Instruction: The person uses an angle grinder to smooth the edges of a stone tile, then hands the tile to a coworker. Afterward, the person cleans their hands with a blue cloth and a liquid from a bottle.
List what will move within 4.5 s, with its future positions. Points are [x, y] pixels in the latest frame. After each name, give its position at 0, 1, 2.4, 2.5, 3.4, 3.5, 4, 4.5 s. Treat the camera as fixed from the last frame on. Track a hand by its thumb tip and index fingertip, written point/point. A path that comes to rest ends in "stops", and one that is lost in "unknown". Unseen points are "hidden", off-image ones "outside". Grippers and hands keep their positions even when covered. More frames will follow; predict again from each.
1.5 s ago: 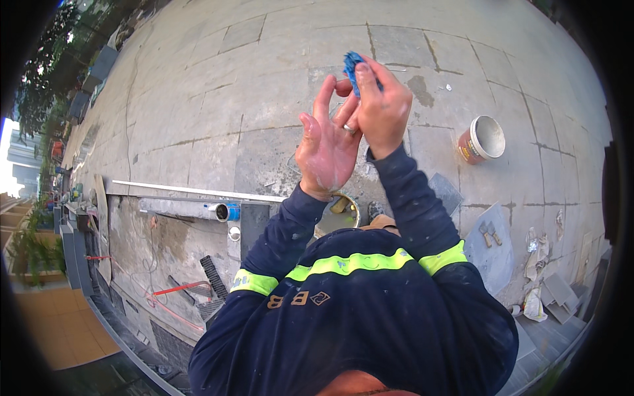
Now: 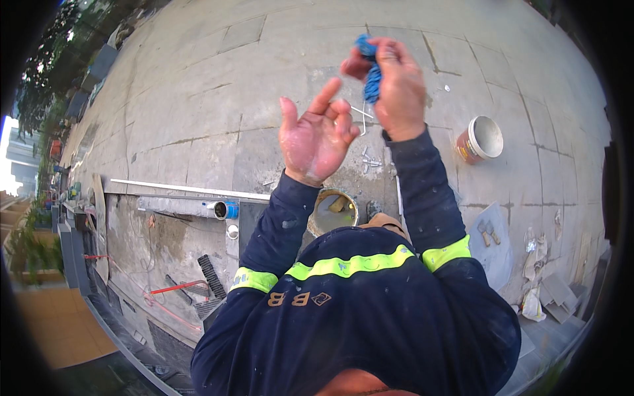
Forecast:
blue cloth: [371, 69] [325, 78] [381, 108] [382, 125] [347, 109] [343, 105] [327, 105] [319, 97]
left hand: [285, 96]/[342, 80] [336, 83]/[326, 70] [373, 125]/[381, 111] [370, 138]/[380, 128] [347, 127]/[345, 113] [338, 116]/[338, 103] [318, 123]/[323, 108] [303, 121]/[315, 107]
right hand: [382, 43]/[364, 43] [402, 64]/[335, 55] [404, 66]/[354, 64] [400, 70]/[354, 70] [330, 115]/[337, 108] [336, 122]/[337, 116] [326, 162]/[319, 132] [334, 137]/[333, 114]

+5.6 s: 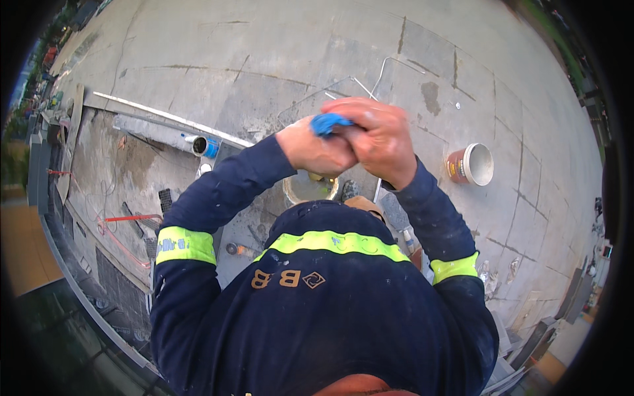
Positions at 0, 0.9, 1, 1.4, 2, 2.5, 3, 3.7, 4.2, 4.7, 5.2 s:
blue cloth: [328, 124] [316, 199] [310, 197] [315, 210] [311, 203] [306, 190] [306, 190] [306, 190] [306, 190] [313, 194] [310, 180]
left hand: [340, 154]/[341, 148] [300, 199]/[301, 198] [304, 198]/[304, 196] [311, 197]/[311, 201] [303, 198]/[303, 195] [333, 191]/[340, 184] [359, 138]/[363, 131] [320, 125]/[319, 123] [319, 205]/[315, 205] [338, 175]/[337, 176] [313, 167]/[313, 166]
right hand: [343, 121]/[337, 112] [317, 195]/[317, 193] [314, 197]/[315, 196] [315, 200]/[316, 202] [297, 175]/[301, 181] [306, 182]/[306, 182] [363, 108]/[359, 99] [423, 61]/[420, 63] [312, 138]/[308, 139] [313, 191]/[306, 192] [312, 175]/[309, 179]

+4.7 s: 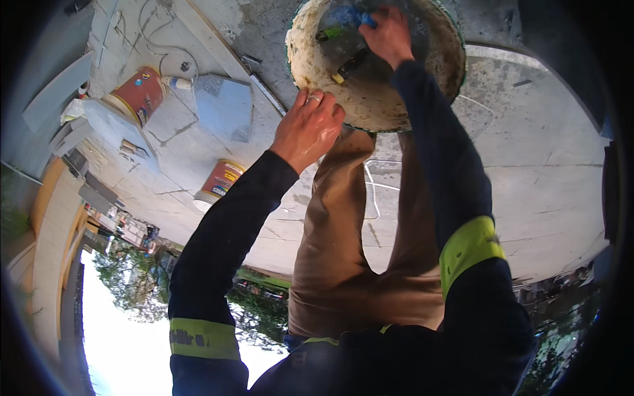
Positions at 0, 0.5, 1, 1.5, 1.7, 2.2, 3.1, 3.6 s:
blue cloth: [355, 18] [382, 177] [371, 125] [335, 142] [353, 106] [326, 104] [404, 91] hidden
left hand: [330, 121]/[332, 114] [398, 165]/[402, 156] [379, 193]/[383, 182] [398, 196]/[401, 180] [366, 176]/[369, 156] [341, 178]/[358, 151] [249, 113]/[263, 93] [551, 271]/[562, 262]
right hand: [360, 26]/[372, 13] [383, 201]/[388, 188] [392, 175]/[402, 176] [358, 185]/[370, 167] [360, 140]/[371, 122] [332, 90]/[338, 86] [450, 370]/[448, 365] [389, 302]/[390, 300]

